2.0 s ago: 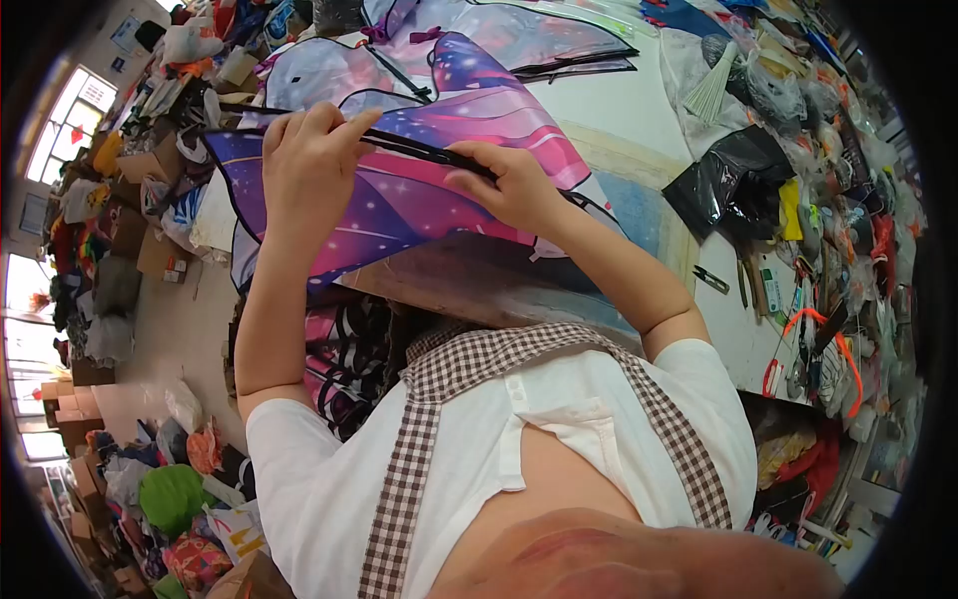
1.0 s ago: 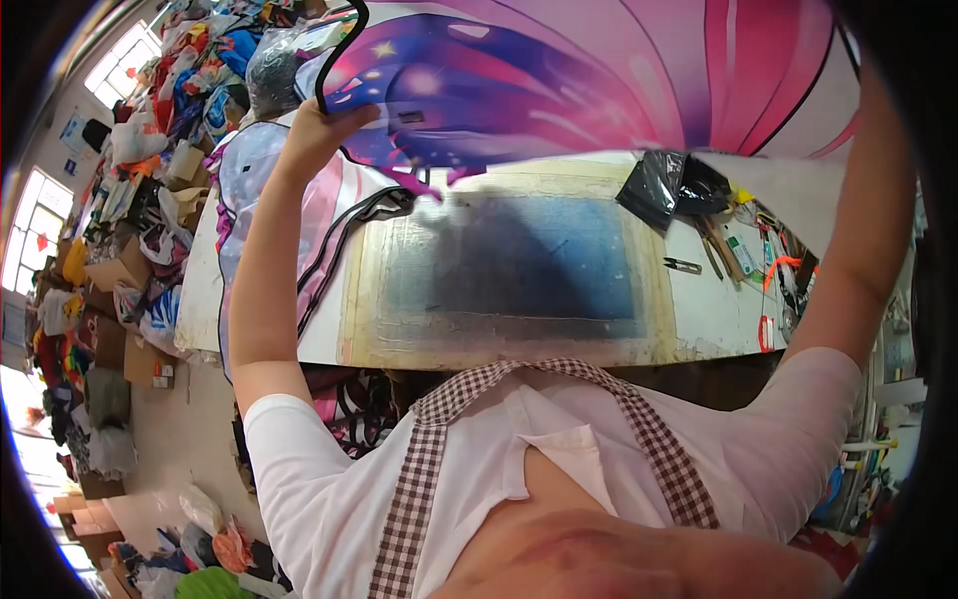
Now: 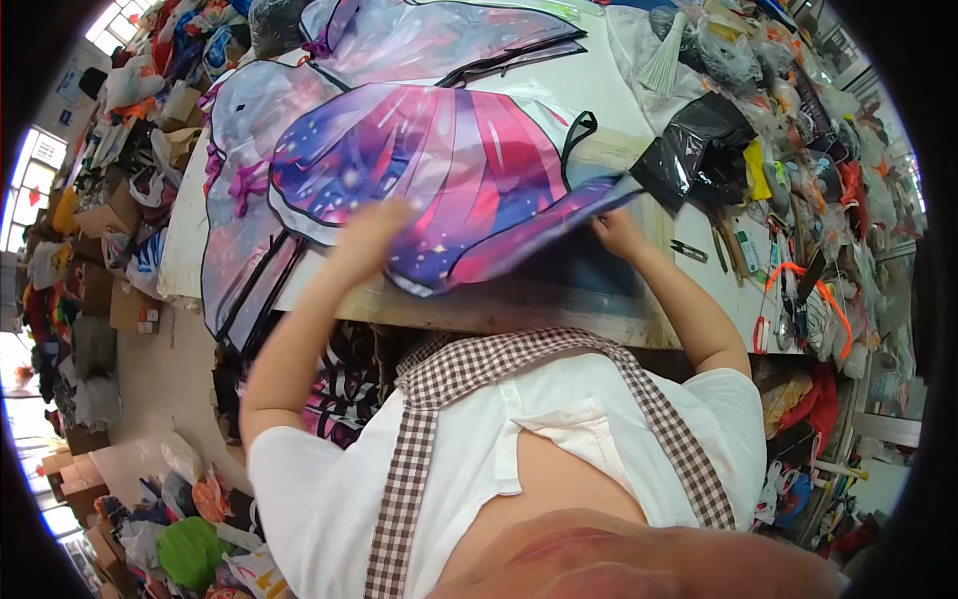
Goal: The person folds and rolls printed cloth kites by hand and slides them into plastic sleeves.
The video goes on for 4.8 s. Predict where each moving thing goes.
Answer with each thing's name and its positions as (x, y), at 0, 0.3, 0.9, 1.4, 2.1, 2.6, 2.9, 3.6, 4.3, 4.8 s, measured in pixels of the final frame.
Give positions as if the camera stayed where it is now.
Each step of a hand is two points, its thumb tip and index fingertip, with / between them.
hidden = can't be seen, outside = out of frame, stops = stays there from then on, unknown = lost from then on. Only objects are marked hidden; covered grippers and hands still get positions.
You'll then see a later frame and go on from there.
pink and purple butterfly kite: (449, 187) (430, 199) (433, 182) (431, 189) (474, 181) (483, 191) (488, 205) (489, 206) (483, 215) (485, 198)
left hand: (399, 238)/(412, 213) (483, 299)/(495, 268) (480, 251)/(476, 213) (314, 202)/(278, 209) (449, 163)/(452, 155) (456, 199)/(443, 163) (457, 202)/(449, 168) (445, 218)/(437, 205) (422, 267)/(435, 233) (405, 286)/(427, 232)
right hand: (582, 210)/(579, 211) (548, 208)/(562, 208) (509, 210)/(517, 188) (422, 141)/(428, 116) (436, 142)/(440, 118) (468, 198)/(463, 181) (559, 206)/(572, 184) (543, 260)/(522, 230) (492, 180)/(490, 160) (559, 256)/(556, 234)

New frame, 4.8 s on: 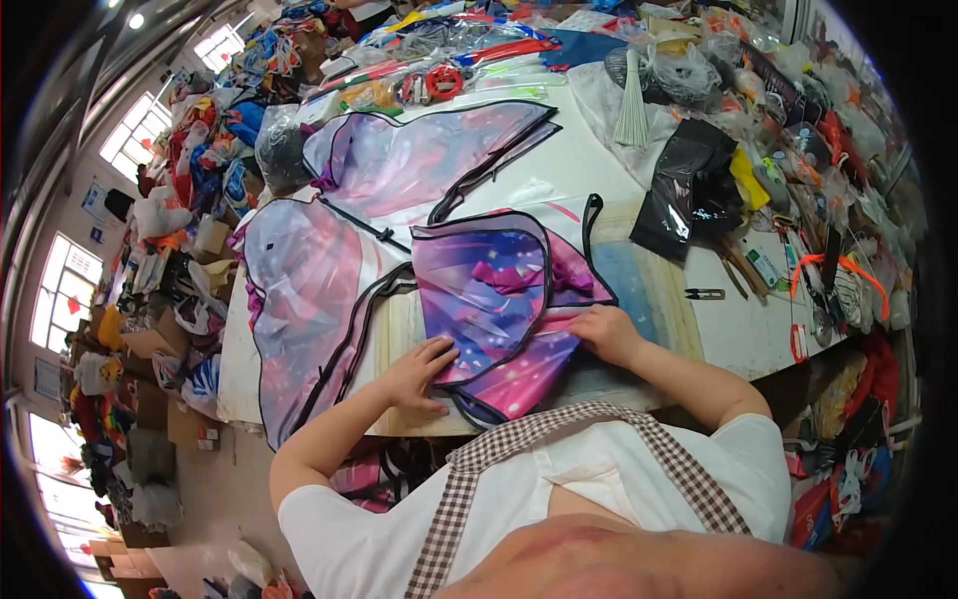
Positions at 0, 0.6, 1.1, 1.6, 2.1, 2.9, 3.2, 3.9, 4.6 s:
pink and purple butterfly kite: (501, 307) (505, 284) (505, 284) (507, 313) (509, 309) (533, 323) (524, 326) (509, 330) (529, 353)
left hand: (446, 400)/(456, 350) (465, 332)/(475, 307) (482, 338)/(481, 304) (439, 335)/(441, 331) (461, 330)/(464, 307) (494, 315)/(476, 324) (489, 318)/(475, 328) (450, 320)/(441, 331) (443, 351)/(451, 347)
right hand: (581, 342)/(573, 323) (569, 308)/(559, 287) (563, 285)/(555, 267) (545, 294)/(558, 287) (559, 311)/(553, 287) (541, 266)/(550, 251) (528, 314)/(536, 299) (520, 304)/(547, 298) (531, 347)/(561, 335)

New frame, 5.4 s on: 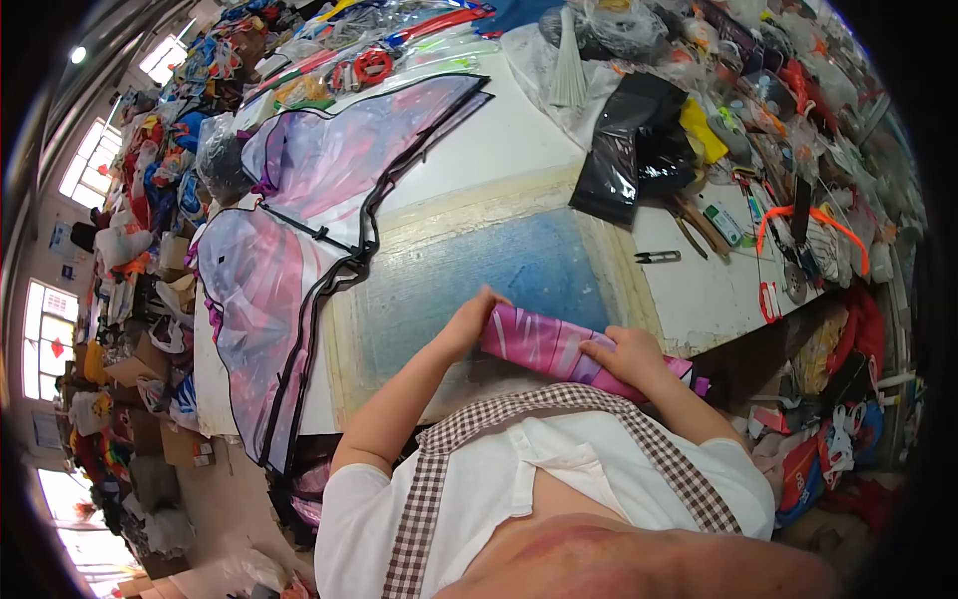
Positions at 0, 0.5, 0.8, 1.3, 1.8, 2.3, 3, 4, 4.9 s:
pink and purple butterfly kite: (561, 349) (629, 341) (622, 339) (565, 332) (562, 349) (528, 353) (559, 330) (433, 247) (346, 329)
black and clear plastic sleeve: (617, 147) (617, 147) (607, 156) (458, 214) (423, 202) (492, 244) (472, 264) (414, 222) (330, 326)
left hand: (504, 303)/(504, 312) (594, 217)/(585, 213) (566, 229)/(563, 225) (431, 288)/(429, 283) (393, 270)/(387, 270) (463, 296)/(468, 291) (532, 323)/(536, 318) (460, 278)/(461, 270) (362, 328)/(375, 316)
right hand: (583, 345)/(613, 346) (646, 345)/(659, 366) (643, 348)/(660, 369) (590, 333)/(611, 346) (583, 353)/(605, 365) (560, 345)/(569, 375) (581, 329)/(598, 347) (509, 343)/(504, 343) (422, 340)/(431, 328)

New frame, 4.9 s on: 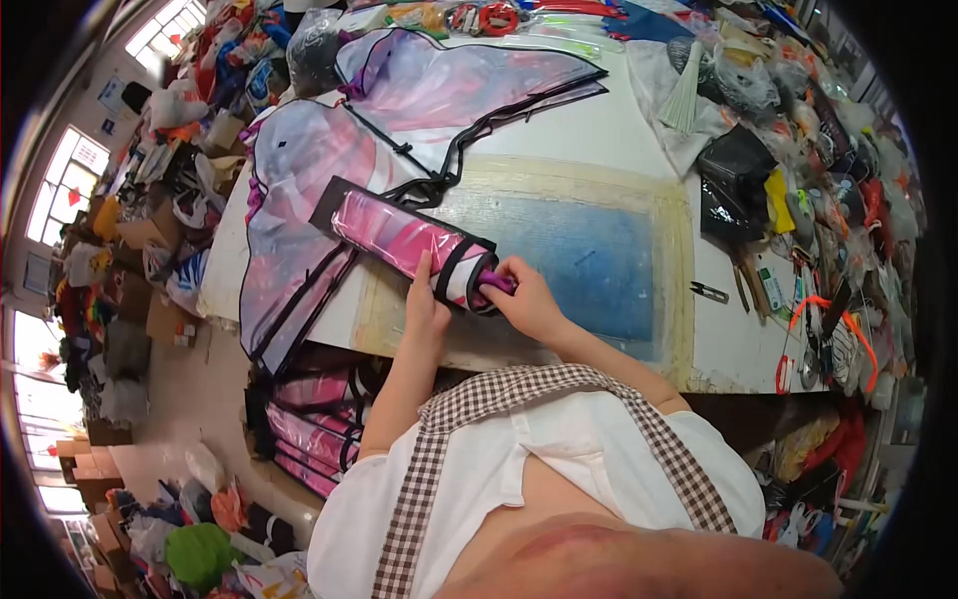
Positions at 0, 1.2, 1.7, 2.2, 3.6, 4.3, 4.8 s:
pink and purple butterfly kite: (412, 244) (467, 255) (469, 265) (470, 275) hidden (312, 434) (312, 434)
black and clear plastic sleeve: (397, 235) hidden (383, 229) (397, 220) (254, 442) stops
pink and purple butterfly kite: (389, 142) (389, 142) (389, 142) (389, 142) (392, 142) (396, 174) (407, 217)
right hand: (488, 281)/(501, 273) (549, 256)/(554, 240) (547, 277)/(542, 274) (528, 315)/(529, 313) (503, 324)/(496, 330) (493, 150)/(470, 163) (564, 122)/(554, 127)

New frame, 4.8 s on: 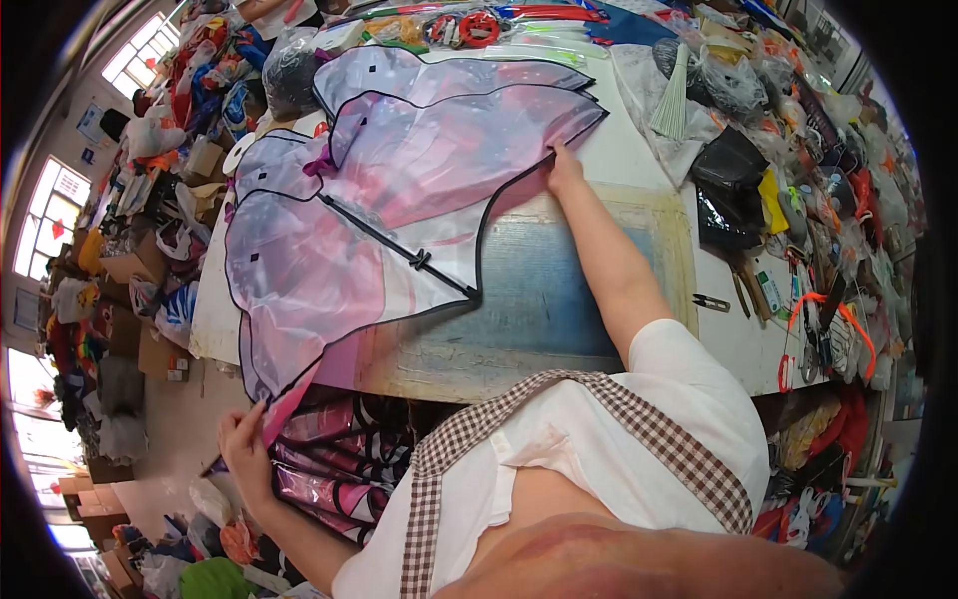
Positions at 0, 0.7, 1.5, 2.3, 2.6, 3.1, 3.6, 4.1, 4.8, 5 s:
pink and purple butterfly kite: (401, 247) (370, 206) (483, 75) (640, 96) (561, 51) (471, 257) (453, 261) (461, 257) stops
left hand: (254, 425)/(254, 410) (286, 269)/(285, 270) (296, 165)/(230, 114) (476, 134)/(469, 118) (337, 53)/(332, 43) (408, 297)/(421, 276) (448, 383)/(450, 363) (660, 541)/(672, 521) (708, 559)/(732, 535) (704, 570)/(729, 545)
right hand: (557, 137)/(547, 144) (372, 266)/(362, 248) unknown

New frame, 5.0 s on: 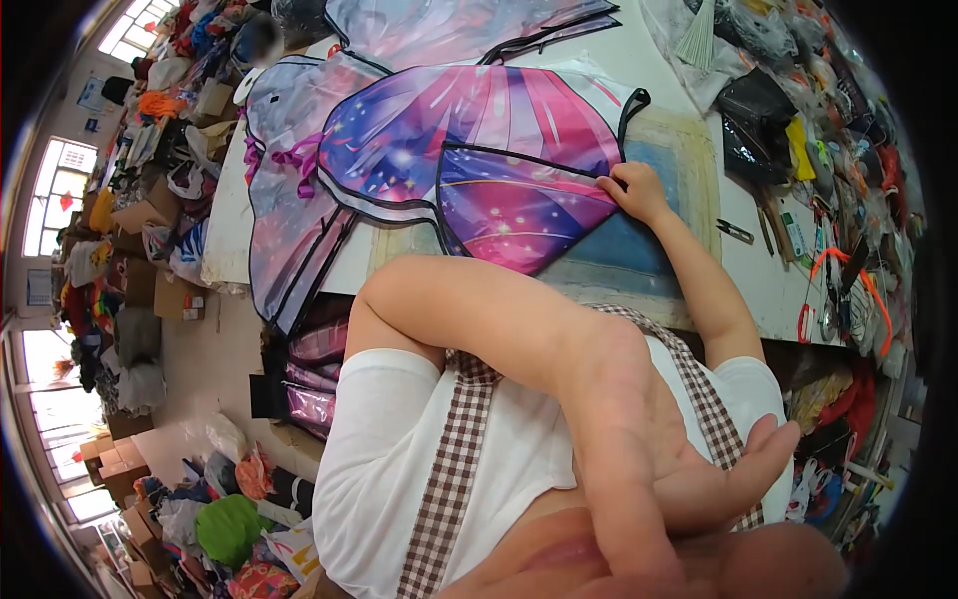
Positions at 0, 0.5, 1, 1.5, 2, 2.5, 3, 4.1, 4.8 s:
left hand: (747, 486)/(781, 448) (712, 488)/(737, 464) (689, 493)/(697, 475) (653, 471)/(660, 441) (339, 282)/(386, 221) (413, 577)/(580, 544) (397, 217)/(434, 205) (487, 319)/(485, 321) (458, 352)/(453, 358)

